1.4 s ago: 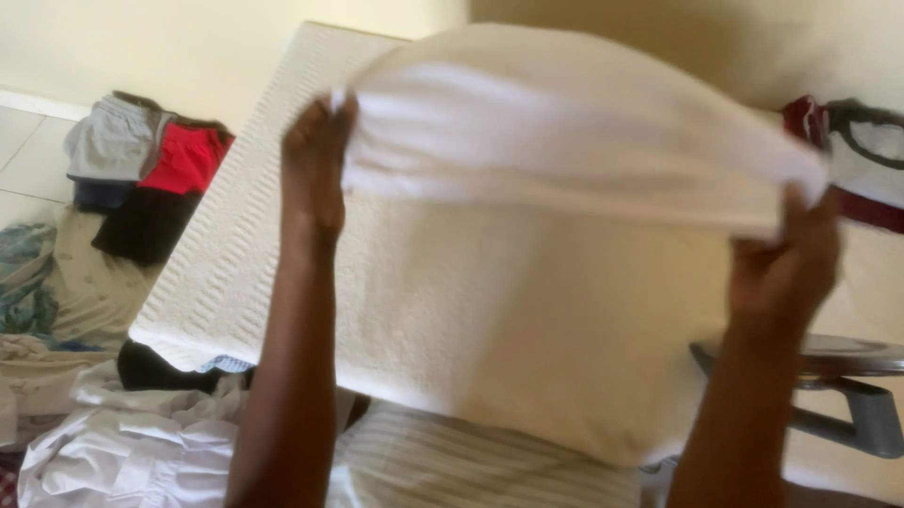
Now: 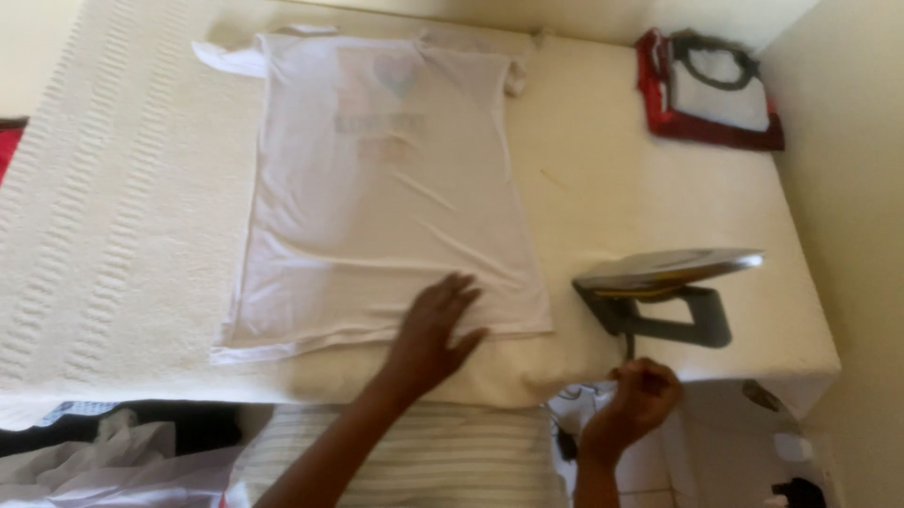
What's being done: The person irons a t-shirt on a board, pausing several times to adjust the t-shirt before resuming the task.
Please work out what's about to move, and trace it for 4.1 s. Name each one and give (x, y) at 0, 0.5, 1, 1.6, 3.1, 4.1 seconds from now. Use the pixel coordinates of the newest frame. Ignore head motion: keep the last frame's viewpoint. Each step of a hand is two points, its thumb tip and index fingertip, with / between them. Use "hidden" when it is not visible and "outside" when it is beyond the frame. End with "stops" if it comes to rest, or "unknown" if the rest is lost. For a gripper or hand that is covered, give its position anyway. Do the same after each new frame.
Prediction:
white t-shirt: (388, 198) (391, 195) (391, 195) (391, 195) (372, 195) (359, 204)
clothes iron: (664, 294) (666, 296) (474, 238) (460, 293) (347, 293) (263, 326)
left hand: (482, 329)/(475, 292) (551, 392)/(558, 350) (384, 236)/(359, 204) (330, 283)/(301, 243) (219, 337)/(208, 335) (214, 361)/(207, 360)
right hand: (636, 364)/(647, 371) (705, 322)/(688, 327) (456, 210)/(505, 214) (438, 298)/(475, 271) (318, 287)/(373, 264) (255, 338)/(297, 303)

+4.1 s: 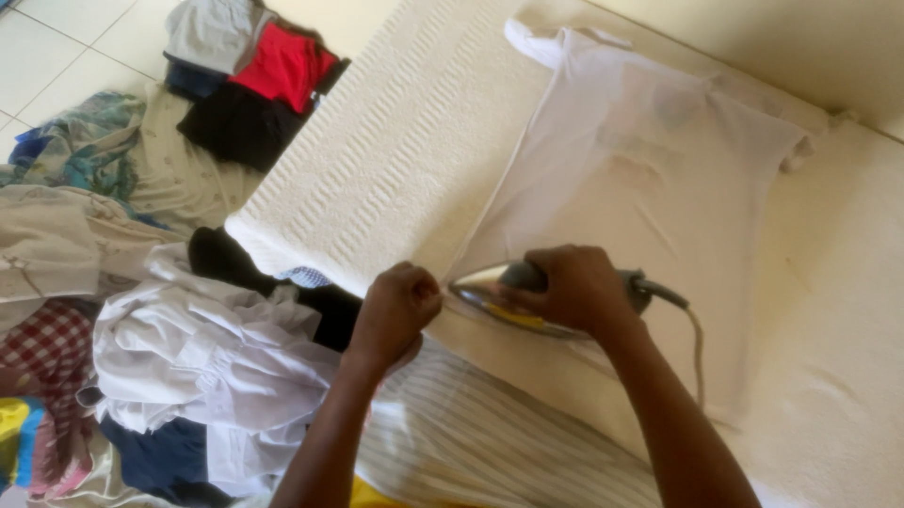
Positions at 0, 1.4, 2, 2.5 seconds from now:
clothes iron: (540, 296) (629, 343) (661, 335) (685, 288)
left hand: (444, 297)/(434, 292) (455, 283)/(451, 269) (555, 295)/(548, 253) (557, 296)/(553, 256)
right hand: (500, 297)/(536, 282) (592, 339)/(633, 322) (624, 309)/(676, 317) (668, 243)/(710, 268)

